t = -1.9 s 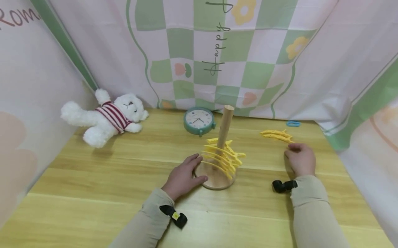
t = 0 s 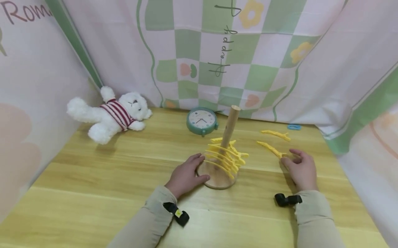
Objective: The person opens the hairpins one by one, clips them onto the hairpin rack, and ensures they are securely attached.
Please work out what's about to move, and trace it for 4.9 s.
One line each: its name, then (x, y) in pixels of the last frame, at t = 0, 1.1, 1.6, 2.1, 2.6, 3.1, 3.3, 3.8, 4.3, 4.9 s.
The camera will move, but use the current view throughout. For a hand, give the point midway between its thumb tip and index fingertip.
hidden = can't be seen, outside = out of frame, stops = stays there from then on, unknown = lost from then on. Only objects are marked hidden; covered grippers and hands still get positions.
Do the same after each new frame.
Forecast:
yellow hairpin: (271, 149) (271, 150) (289, 140) (281, 138) (263, 143) (248, 143) (244, 143) (234, 146) (232, 146) (236, 144)
right hand: (293, 153) (290, 155) (305, 150) (303, 151) (285, 155) (268, 156) (263, 156) (253, 159) (253, 157) (258, 151)

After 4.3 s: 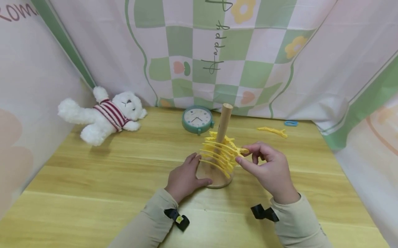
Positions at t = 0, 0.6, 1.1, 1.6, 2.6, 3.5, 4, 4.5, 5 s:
right hand: (248, 156) (253, 149) (244, 154) (244, 154) (258, 146) (285, 143) (289, 141) (293, 132) (286, 136)

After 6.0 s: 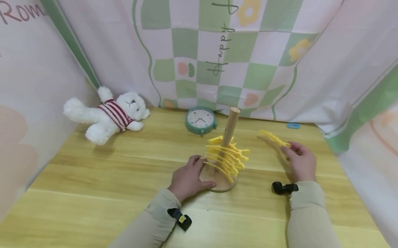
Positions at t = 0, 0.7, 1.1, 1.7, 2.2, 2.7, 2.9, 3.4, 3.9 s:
yellow hairpin: (275, 139) (273, 127) (265, 126) (241, 139) (233, 144) stops
right hand: (292, 144) (292, 136) (290, 136) (266, 147) (256, 150) (256, 153) (254, 155) (253, 156) unknown

